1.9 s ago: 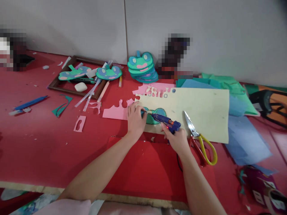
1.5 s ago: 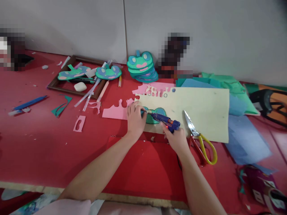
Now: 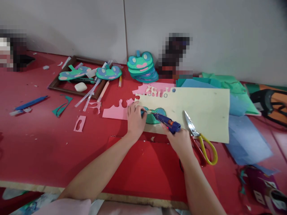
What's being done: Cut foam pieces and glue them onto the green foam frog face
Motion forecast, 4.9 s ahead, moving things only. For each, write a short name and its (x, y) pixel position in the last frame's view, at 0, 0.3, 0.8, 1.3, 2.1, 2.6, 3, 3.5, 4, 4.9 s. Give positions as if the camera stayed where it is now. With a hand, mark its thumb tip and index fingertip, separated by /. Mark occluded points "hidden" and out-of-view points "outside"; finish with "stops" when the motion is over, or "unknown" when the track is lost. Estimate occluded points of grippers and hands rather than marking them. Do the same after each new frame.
blue hot glue gun: (169, 123) (174, 122) (178, 116) (178, 114) (180, 114) (185, 113) (183, 113) stops
small beige foam eye circle: (149, 112) (149, 112) (149, 111) (149, 111) (149, 111) (153, 112) (155, 112) (159, 113) stops
left hand: (144, 113)/(145, 111) (144, 112)/(145, 111) (144, 112)/(145, 111) (144, 112)/(145, 111) (145, 112)/(147, 112) (157, 113)/(156, 113) (157, 117)/(158, 115) (157, 108)/(158, 108) stops
right hand: (163, 125)/(168, 134) (166, 125)/(170, 129) (171, 121)/(177, 118) (173, 120)/(177, 118) (174, 119)/(178, 119) (178, 118)/(182, 118) stops

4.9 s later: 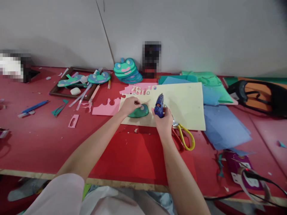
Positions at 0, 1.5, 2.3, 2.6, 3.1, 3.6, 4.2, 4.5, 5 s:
blue hot glue gun: (159, 106) (158, 107) (157, 107) (158, 107) (155, 107) stops
left hand: (140, 106)/(140, 106) (143, 120)/(143, 110) (143, 119)/(144, 109) (143, 120)/(145, 110) (142, 118)/(144, 109) stops
right hand: (154, 111)/(158, 111) (153, 111)/(157, 112) (152, 111)/(157, 112) (152, 111)/(156, 113) (151, 112)/(155, 113) (150, 113)/(154, 113) stops

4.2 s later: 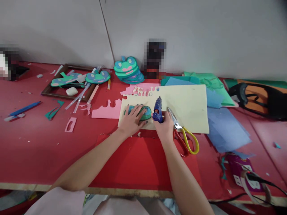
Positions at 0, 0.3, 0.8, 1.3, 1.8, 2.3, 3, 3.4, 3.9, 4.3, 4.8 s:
blue hot glue gun: (158, 110) (156, 111) (158, 111) (157, 111) (155, 111) (157, 111) (154, 112) (160, 111) (166, 111) (164, 112) (162, 112)
green foam frog face: (138, 113) (138, 113) (138, 113) (138, 113) (138, 113) (139, 114) (134, 106) (135, 107) (142, 116) (143, 118) (141, 119)
small beige foam eye circle: hidden hidden hidden hidden hidden (145, 111) (139, 102) (140, 103) (151, 115) (151, 116) (149, 116)
left hand: (145, 121)/(146, 110) (145, 121)/(147, 111) (146, 121)/(146, 110) (146, 120)/(145, 109) (146, 121)/(146, 109) (127, 112)/(124, 109) (124, 105)/(122, 104) (124, 105)/(123, 105) (132, 113)/(130, 112) (135, 115)/(132, 115) (135, 116)/(133, 117)
right hand: (154, 116)/(157, 115) (152, 117)/(155, 115) (153, 116)/(157, 115) (153, 116)/(157, 115) (152, 116)/(156, 115) (153, 117)/(157, 115) (153, 120)/(156, 115) (155, 118)/(161, 114) (152, 116)/(158, 114) (149, 118)/(158, 116) (148, 118)/(156, 116)

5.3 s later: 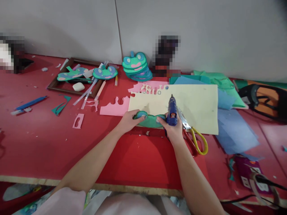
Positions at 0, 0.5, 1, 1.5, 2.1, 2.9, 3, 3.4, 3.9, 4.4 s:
blue hot glue gun: (172, 111) (172, 112) (173, 115) (171, 116) (176, 111) (170, 112) (170, 112) (164, 113) (179, 127) (231, 142)
green foam frog face: (150, 120) (150, 120) (150, 120) (150, 120) (149, 120) (148, 119) (148, 118) (146, 116) stops
small beige foam eye circle: hidden hidden hidden hidden (158, 117) (156, 116) (156, 116) (154, 114) (153, 111) (153, 111)
left hand: (146, 117)/(140, 120) (146, 117)/(142, 119) (145, 117)/(143, 119) (145, 116)/(141, 119) (145, 114)/(140, 117) (144, 113)/(140, 115) (145, 114)/(140, 115) (143, 112)/(140, 112) stops
right hand: (158, 119)/(166, 117) (157, 119)/(166, 118) (156, 121)/(168, 121) (156, 121)/(166, 121) (163, 115)/(169, 116) (157, 117)/(167, 119) (157, 117)/(167, 119) (156, 120)/(165, 120) (177, 135)/(180, 129) (224, 146)/(231, 142)

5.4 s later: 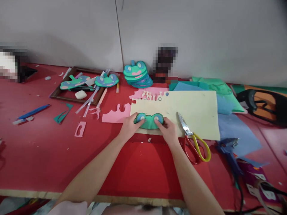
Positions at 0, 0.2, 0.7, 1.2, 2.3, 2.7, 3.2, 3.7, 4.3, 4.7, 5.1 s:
left hand: (145, 119)/(141, 119) (145, 118)/(140, 122) (145, 119)/(140, 125) (145, 119)/(142, 116) (138, 118)/(139, 112) stops
right hand: (155, 120)/(159, 125) (156, 120)/(159, 126) (157, 121)/(159, 127) (155, 122)/(158, 124) (164, 118)/(164, 116) (166, 117)/(168, 114) (166, 116)/(167, 115) (173, 116)/(168, 118) (176, 115)/(168, 125) (176, 117)/(169, 124) (164, 126)/(166, 121)

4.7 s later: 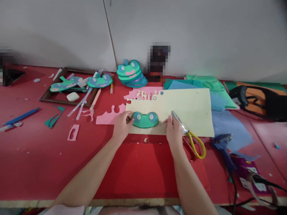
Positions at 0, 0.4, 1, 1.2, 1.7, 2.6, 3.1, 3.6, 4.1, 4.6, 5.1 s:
green foam frog face: (145, 121) (145, 121) (145, 121) (145, 121) (145, 121) (145, 121) (145, 120) (154, 111) (156, 108) (152, 111) (148, 117)
small beige foam eye circle: (151, 116) (151, 116) (151, 116) (151, 116) (151, 116) (151, 116) (152, 118) (162, 111) (163, 109) (161, 110) (157, 113)
left hand: (132, 119)/(133, 114) (132, 119)/(133, 114) (133, 119)/(134, 114) (133, 119)/(134, 114) (133, 119)/(134, 114) (133, 119)/(134, 114) (133, 118)/(134, 112) (133, 115)/(134, 111) (141, 115)/(140, 117) (147, 134)/(144, 137) (135, 116)/(132, 111)
right hand: (171, 116)/(164, 123) (159, 125)/(161, 121) (165, 126)/(163, 121) (167, 126)/(164, 122) (164, 125)/(162, 125) (164, 140)/(163, 143) (165, 127)/(162, 123) (165, 110)/(163, 115) (168, 108)/(165, 113) (165, 109)/(163, 114) (160, 111)/(158, 116)

